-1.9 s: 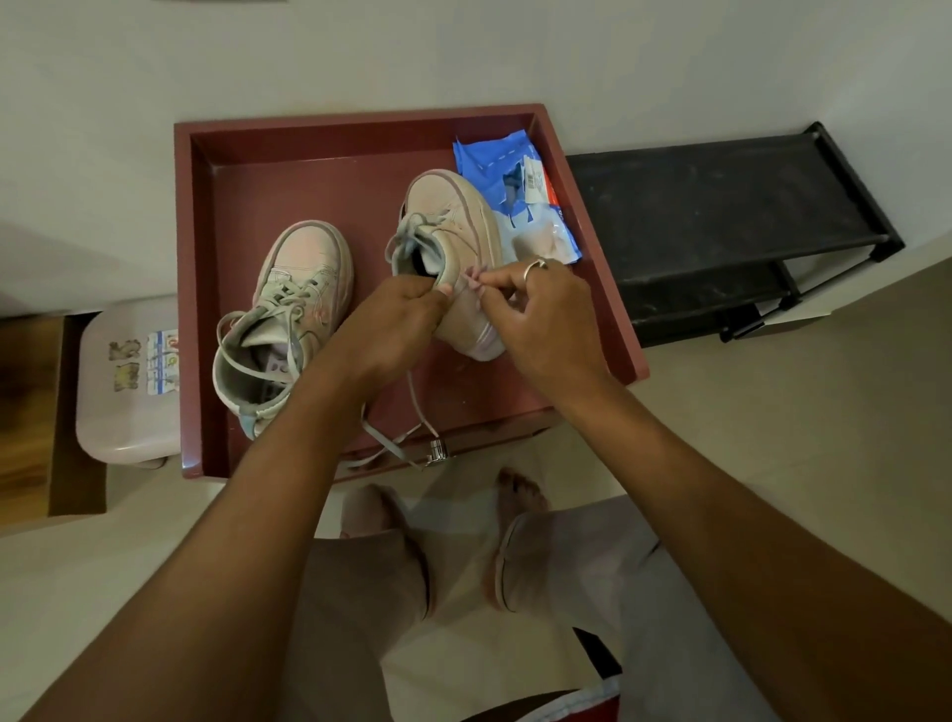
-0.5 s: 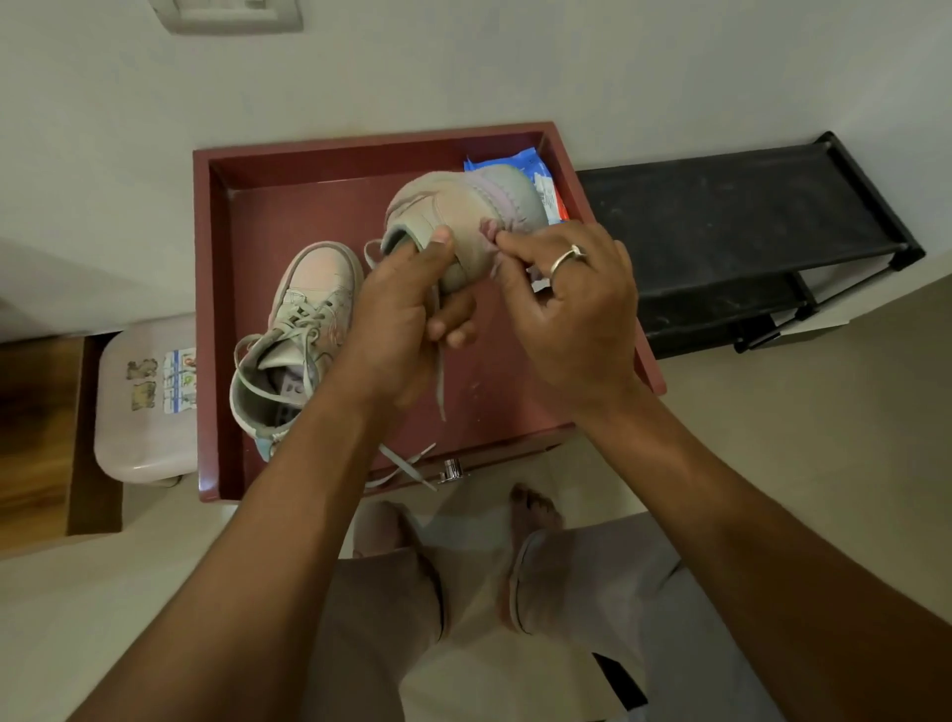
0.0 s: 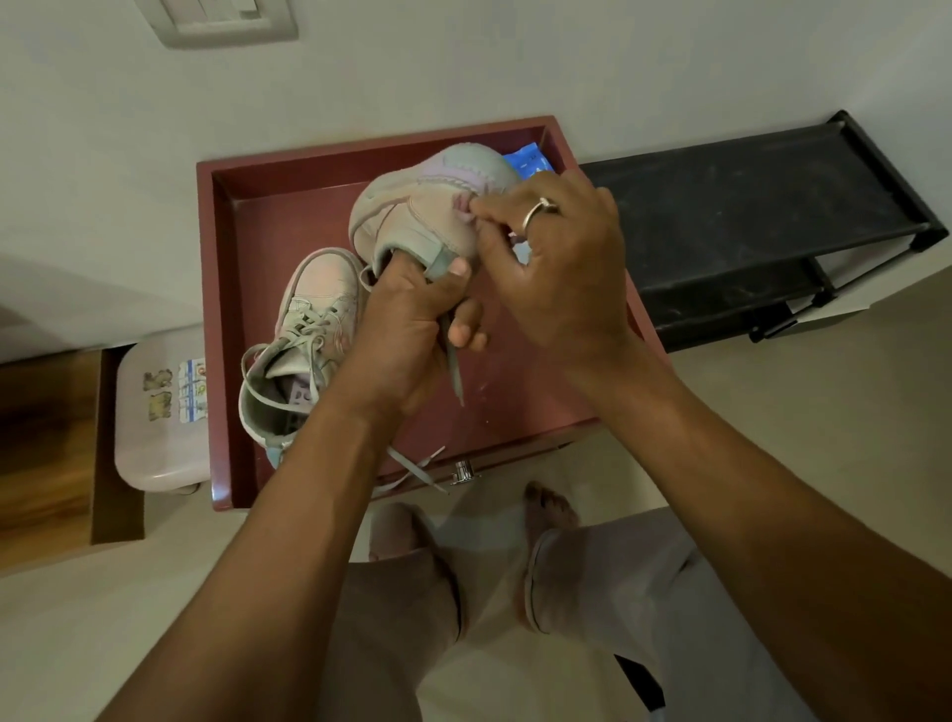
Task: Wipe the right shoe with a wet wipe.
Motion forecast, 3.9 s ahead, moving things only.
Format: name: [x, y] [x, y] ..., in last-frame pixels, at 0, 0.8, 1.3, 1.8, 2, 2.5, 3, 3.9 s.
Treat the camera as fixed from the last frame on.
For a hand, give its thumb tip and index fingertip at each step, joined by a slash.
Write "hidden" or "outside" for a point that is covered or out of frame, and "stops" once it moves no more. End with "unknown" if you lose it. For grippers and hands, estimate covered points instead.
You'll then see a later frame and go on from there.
pink and grey sneaker: [428, 213] [433, 214] [426, 245] [435, 246] [442, 223] [452, 193] [438, 177] [433, 175]
crumpled wet wipe: [464, 204] [477, 223] [470, 241] [478, 241] [498, 216] [468, 181] [434, 216] [422, 221]
left hand: [468, 263]/[483, 236] [488, 293]/[500, 257] [497, 334]/[512, 293] [505, 332]/[515, 288] [496, 294]/[492, 250] [461, 230]/[496, 224] [421, 221]/[473, 230] [419, 226]/[479, 240]
right hand: [484, 211]/[484, 198] [494, 224]/[490, 208] [481, 231]/[472, 230] [489, 225]/[478, 234] [522, 217]/[510, 208] [504, 192]/[505, 173] [472, 216]/[466, 200] [458, 222]/[456, 212]

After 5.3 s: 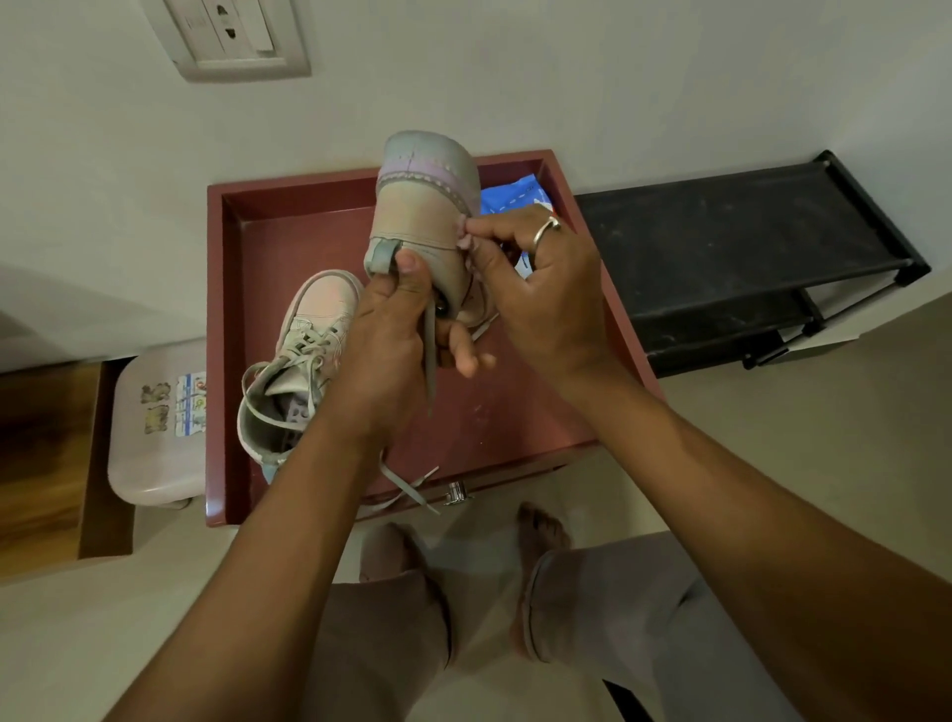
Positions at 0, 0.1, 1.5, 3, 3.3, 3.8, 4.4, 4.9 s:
pink and grey sneaker: [425, 216] [428, 215] [438, 217] [412, 213] [408, 211] stops
crumpled wet wipe: [464, 235] [450, 232] [479, 218] [432, 245] [424, 253] [453, 252] [463, 249] [438, 230]
left hand: [415, 251]/[462, 258] [418, 251]/[468, 258] [437, 254]/[477, 261] [404, 247]/[464, 266] [398, 245]/[467, 270] [394, 242]/[461, 270] [378, 236]/[428, 262] [386, 238]/[440, 258]
right hand: [483, 237]/[479, 225] [477, 233]/[470, 221] [496, 221]/[492, 213] [455, 250]/[453, 239] [447, 261]/[446, 249] [465, 259]/[461, 251] [477, 259]/[470, 245] [460, 242]/[454, 230]

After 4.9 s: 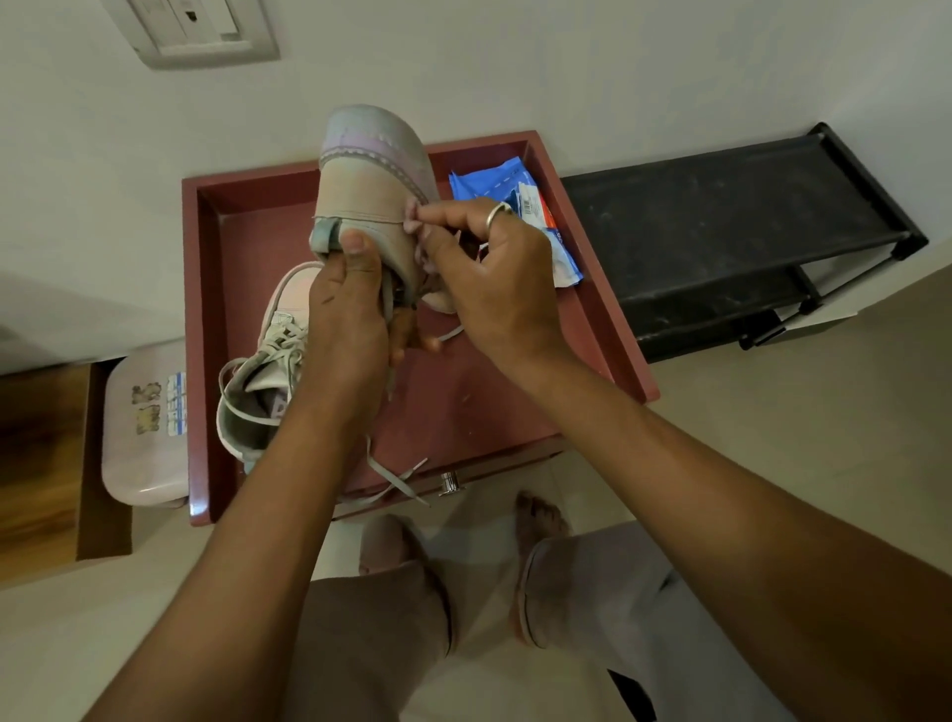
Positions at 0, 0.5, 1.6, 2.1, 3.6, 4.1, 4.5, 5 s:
pink and grey sneaker: [372, 197] [363, 201] [362, 226] [377, 222] [385, 214] [398, 190] [473, 291] [459, 322]
crumpled wet wipe: [412, 216] [411, 239] [477, 199] [418, 251] [426, 229] [520, 172] [501, 238] [492, 288]
left hand: [354, 225]/[415, 245] [346, 226]/[412, 246] [285, 247]/[337, 224] [327, 246]/[396, 231] [349, 233]/[413, 238] [353, 209]/[419, 264] [485, 307]/[455, 327] [459, 385]/[474, 381]
right hand: [435, 227]/[428, 215] [433, 250]/[424, 238] [492, 210]/[489, 200] [427, 249]/[420, 241] [449, 226]/[433, 216] [540, 189]/[525, 192] [529, 230]/[522, 246] [508, 268]/[505, 287]

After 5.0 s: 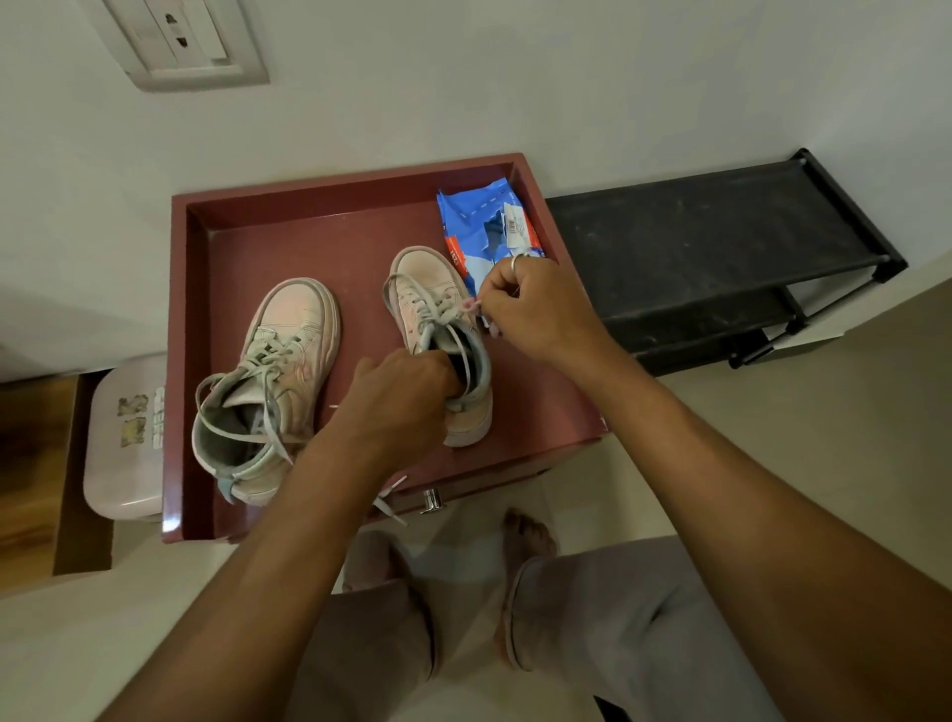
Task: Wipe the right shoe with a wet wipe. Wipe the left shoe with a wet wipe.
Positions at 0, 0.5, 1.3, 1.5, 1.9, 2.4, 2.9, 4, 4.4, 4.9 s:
pink and grey sneaker: [442, 339] [442, 343] [441, 355] [435, 348] [461, 328] [455, 332] [454, 330] [451, 335] [448, 332] [443, 352]
crumpled wet wipe: [473, 307] [457, 273] [421, 292] [423, 309] [485, 297] [510, 335] [471, 316] [440, 339] [427, 360] [443, 316]
left hand: [438, 403]/[453, 398] [395, 374]/[447, 343] [299, 364]/[318, 378] [425, 353]/[434, 422] [465, 355]/[494, 395] [472, 390]/[403, 396] [495, 407]/[397, 366] [495, 411]/[395, 362] [493, 409]/[395, 360] [476, 378]/[475, 424]
right hand: [488, 288]/[485, 306] [482, 255]/[477, 278] [451, 279]/[426, 280] [443, 311]/[426, 306] [503, 298]/[485, 298] [527, 373]/[505, 358] [474, 311]/[468, 305] [443, 328]/[428, 332] [437, 354]/[422, 356] [461, 316]/[432, 289]

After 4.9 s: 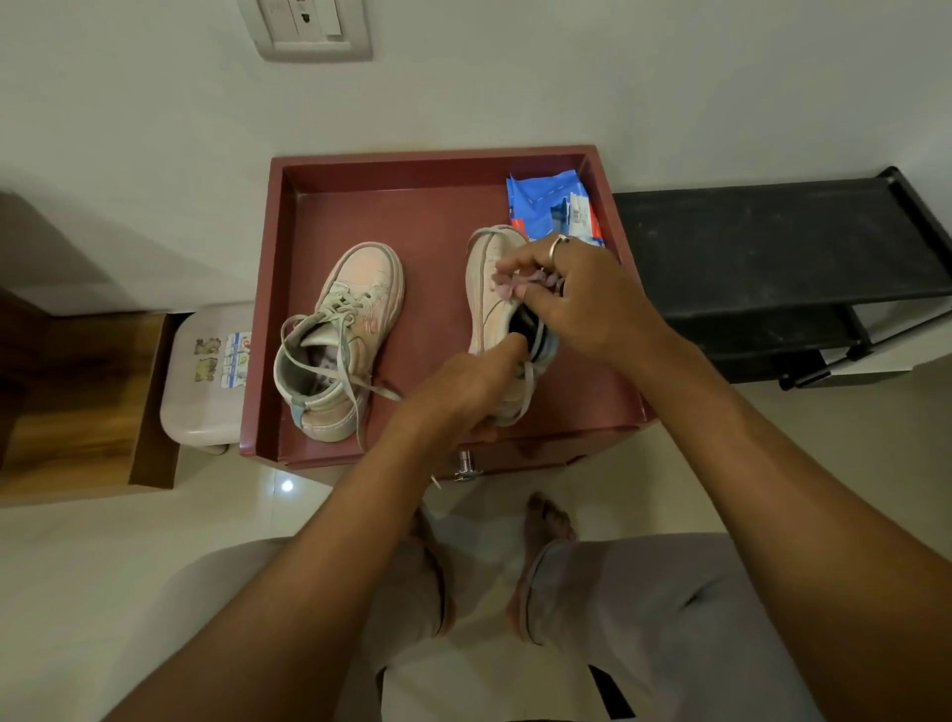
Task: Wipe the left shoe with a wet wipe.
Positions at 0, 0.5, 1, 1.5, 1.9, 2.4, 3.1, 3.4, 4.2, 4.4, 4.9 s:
pink and grey sneaker: [339, 339] [339, 339] [354, 321] [384, 350] [363, 344] [368, 350] [375, 353] stops
crumpled wet wipe: [506, 286] [442, 278] [409, 297] [389, 325] [363, 365] [367, 369] [378, 343] [385, 337] [350, 325] [385, 319] [411, 332]
left hand: [529, 347]/[522, 390] [397, 318]/[373, 356] [361, 330]/[334, 347] [356, 343]/[370, 365] [345, 408]/[378, 388] [342, 412]/[387, 383] [341, 410]/[382, 384] [345, 404]/[381, 385] [373, 387]/[398, 371] [379, 389]/[399, 376] [379, 388]/[385, 381]
right hand: [522, 288]/[499, 260] [479, 280]/[451, 282] [416, 315]/[414, 302] [396, 331]/[384, 313] [370, 372]/[347, 334] [373, 372]/[369, 352] [381, 347]/[385, 333] [386, 336]/[381, 322] [359, 335]/[348, 316] [386, 316]/[380, 305] [414, 328]/[407, 324]

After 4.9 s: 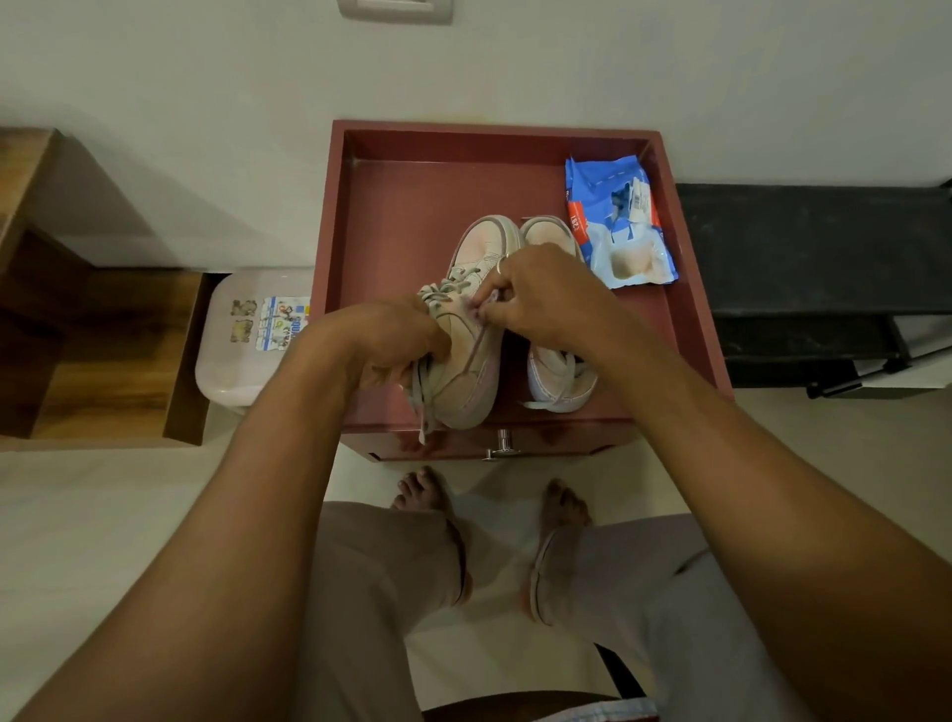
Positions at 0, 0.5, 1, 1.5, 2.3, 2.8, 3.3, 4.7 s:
pink and grey sneaker: [467, 322] [470, 323] [470, 323] [470, 322] [449, 310] [436, 316] [433, 317] [442, 315]
crumpled wet wipe: [474, 305] [484, 281] [465, 292] [480, 301] [487, 253] [460, 254] [433, 279] [472, 269]
left hand: [444, 358]/[446, 352] [455, 354]/[453, 353] [457, 354]/[453, 352] [459, 355]/[454, 345] [445, 339]/[426, 326] [432, 357]/[430, 333] stops
right hand: [478, 301]/[471, 297] [486, 271]/[481, 268] [476, 292]/[462, 291] [488, 295]/[478, 297] [490, 253]/[482, 243] [464, 248]/[473, 246] [445, 279]/[442, 279] [473, 276]/[476, 260]

